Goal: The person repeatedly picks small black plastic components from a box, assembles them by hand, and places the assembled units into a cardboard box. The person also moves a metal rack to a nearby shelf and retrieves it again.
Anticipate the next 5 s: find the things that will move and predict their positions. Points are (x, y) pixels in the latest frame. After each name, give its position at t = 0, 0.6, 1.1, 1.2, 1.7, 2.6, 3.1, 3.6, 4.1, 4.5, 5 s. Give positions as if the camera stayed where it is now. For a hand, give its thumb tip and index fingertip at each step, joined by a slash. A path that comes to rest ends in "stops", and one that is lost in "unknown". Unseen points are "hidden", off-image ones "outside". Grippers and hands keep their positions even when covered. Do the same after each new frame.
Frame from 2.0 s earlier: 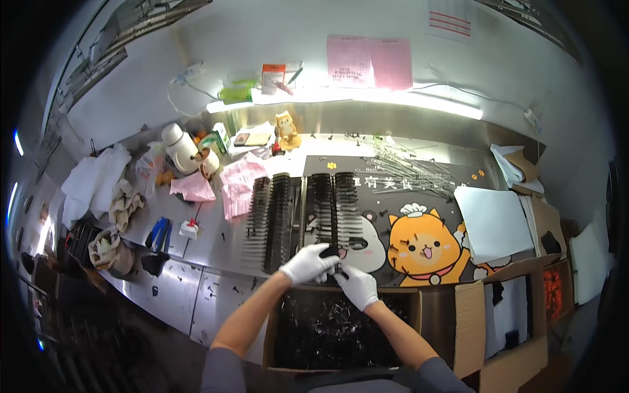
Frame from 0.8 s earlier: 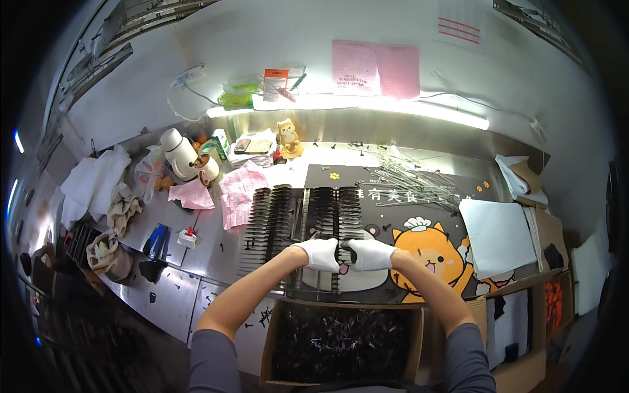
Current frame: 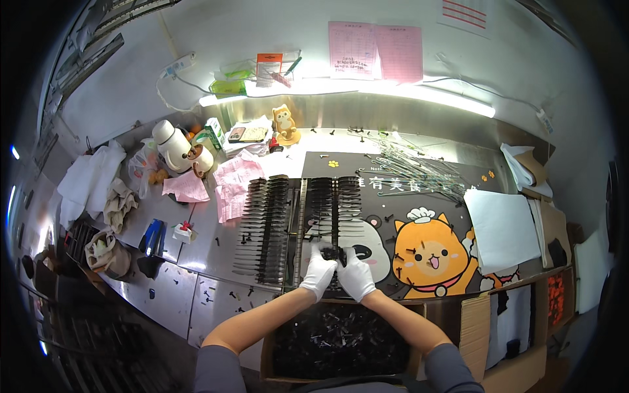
stack of dark lenses: (338, 255) (367, 284) (347, 335) (350, 354) (356, 309) (368, 304) (366, 208) (343, 213) (344, 218) (339, 225) (347, 223)
left hand: (336, 263)/(331, 246) (357, 283)/(351, 277) (345, 338)/(337, 342) (341, 360)/(336, 358) (345, 314)/(345, 301) (331, 305)/(330, 318) (323, 213)/(325, 209) (330, 230)/(329, 215) (327, 230)/(324, 227) (336, 232)/(330, 222) (331, 235)/(338, 221)
right hand: (336, 261)/(343, 251) (358, 293)/(353, 292) (346, 341)/(348, 338) (347, 365)/(348, 365) (354, 320)/(350, 313) (351, 314)/(347, 313) (359, 213)/(358, 209) (339, 227)/(342, 214) (349, 231)/(350, 224) (345, 229)/(345, 223) (346, 233)/(343, 234)

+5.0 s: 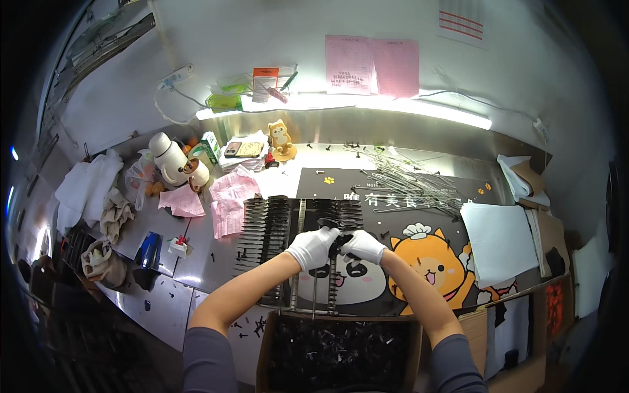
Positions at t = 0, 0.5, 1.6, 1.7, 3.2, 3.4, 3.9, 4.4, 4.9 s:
stack of dark lenses: (343, 240) (353, 259) (348, 314) (347, 321) (364, 364) (377, 360) (450, 392) (506, 351) (505, 352)
left hand: (327, 251)/(334, 238) (333, 240)/(333, 245) (349, 319)/(342, 313) (352, 326)/(346, 321) (334, 346)/(343, 350) (357, 359)/(363, 357) (450, 373)/(448, 378) (497, 348)/(496, 342) (494, 350)/(494, 344)
right hand: (342, 250)/(340, 251) (342, 251)/(340, 255) (352, 313)/(349, 302) (353, 315)/(349, 303) (372, 344)/(365, 335) (371, 357)/(371, 344) (468, 386)/(467, 379) (506, 350)/(506, 343) (515, 344)/(513, 340)

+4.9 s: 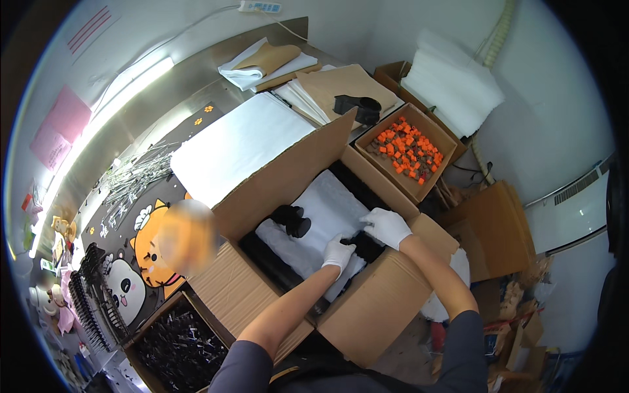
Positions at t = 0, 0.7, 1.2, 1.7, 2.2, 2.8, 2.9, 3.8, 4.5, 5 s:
small stack of dark lenses: hidden hidden (333, 259) (162, 364) (137, 351) (174, 338) (201, 313) (312, 256) (297, 220) (288, 222)
left hand: (354, 245)/(351, 237) (357, 243)/(352, 236) (327, 260)/(326, 261) (189, 343)/(202, 338) (157, 334)/(158, 338) (184, 315)/(193, 320) (215, 297)/(216, 294) (304, 263)/(299, 247) (302, 239)/(293, 231) (263, 242)/(263, 238)
right hand: (369, 227)/(364, 223) (379, 221)/(383, 223) (350, 256)/(351, 252) (190, 336)/(204, 344) (189, 340)/(185, 334) (241, 341)/(235, 329) (251, 311)/(242, 291) (316, 255)/(313, 248) (312, 214)/(309, 210) (292, 217)/(296, 207)

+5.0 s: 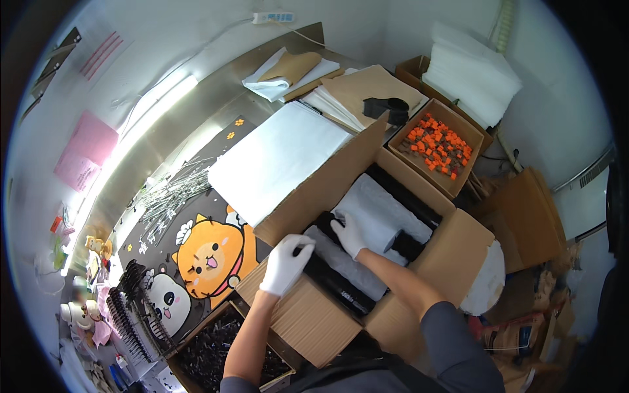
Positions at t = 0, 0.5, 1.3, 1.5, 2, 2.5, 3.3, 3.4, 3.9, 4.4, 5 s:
stack of dark lenses: hidden hidden (146, 273) (147, 269) (154, 275) (159, 278) (211, 361) (217, 362) (133, 253) (153, 262) (159, 284)
left hand: (308, 249)/(308, 244) (204, 321)/(203, 317) (145, 286)/(140, 278) (149, 284)/(147, 279) (156, 279)/(155, 273) (141, 274)/(144, 272) (217, 364)/(213, 348) (214, 360)/(210, 350) (129, 269)/(131, 265) (156, 262)/(158, 263) (155, 287)/(157, 283)
right hand: (331, 221)/(334, 211) (354, 196)/(347, 196) (154, 279)/(143, 265) (154, 274)/(151, 266) (156, 279)/(154, 271) (156, 281)/(155, 277) (208, 366)/(213, 362) (217, 369)/(225, 370) (134, 257)/(139, 253) (155, 261)/(154, 257) (161, 292)/(161, 283)

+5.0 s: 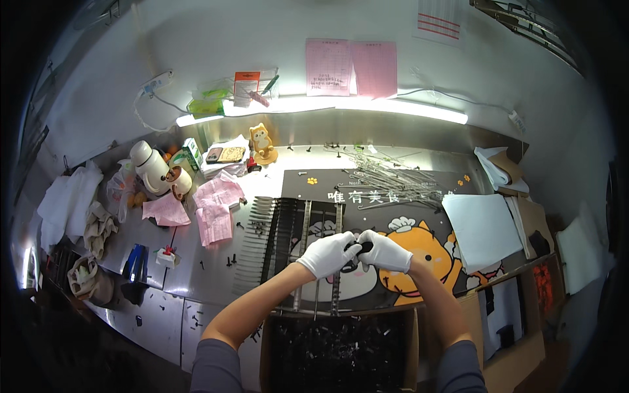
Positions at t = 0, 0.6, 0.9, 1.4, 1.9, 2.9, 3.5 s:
stack of dark lenses: (362, 247) (336, 338) (329, 323) (297, 290) (286, 288) (295, 328) (320, 350)
left hand: (358, 247)/(352, 243) (337, 345)/(334, 337) (315, 365)/(328, 355) (249, 285)/(255, 278) (270, 296)/(273, 282) (292, 332)/(289, 327) (313, 354)/(313, 352)
right hand: (358, 255)/(357, 246) (339, 343)/(337, 335) (324, 326)/(324, 322) (289, 292)/(290, 286) (285, 301)/(288, 282) (293, 340)/(295, 340) (314, 362)/(311, 358)

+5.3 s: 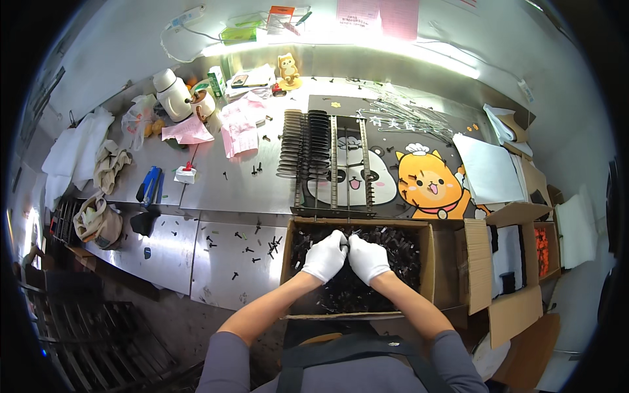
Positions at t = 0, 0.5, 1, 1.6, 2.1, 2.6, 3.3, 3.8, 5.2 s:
stack of dark lenses: (348, 247) (355, 261) (355, 251) (359, 259) (329, 160) (323, 162) (311, 175) (326, 179) (398, 277)
left hand: (345, 249)/(341, 243) (329, 250)/(335, 244) (354, 262)/(354, 267) (333, 250)/(337, 247) (297, 169)/(294, 166) (293, 170)/(292, 168) (299, 186)/(300, 173) (295, 173)/(293, 168) (394, 264)/(399, 272)
right hand: (349, 252)/(352, 249) (349, 275)/(346, 267) (353, 250)/(356, 234) (351, 264)/(346, 251) (321, 163)/(321, 162) (315, 166)/(319, 164) (312, 184)/(316, 176) (315, 178)/(313, 180) (408, 278)/(408, 252)

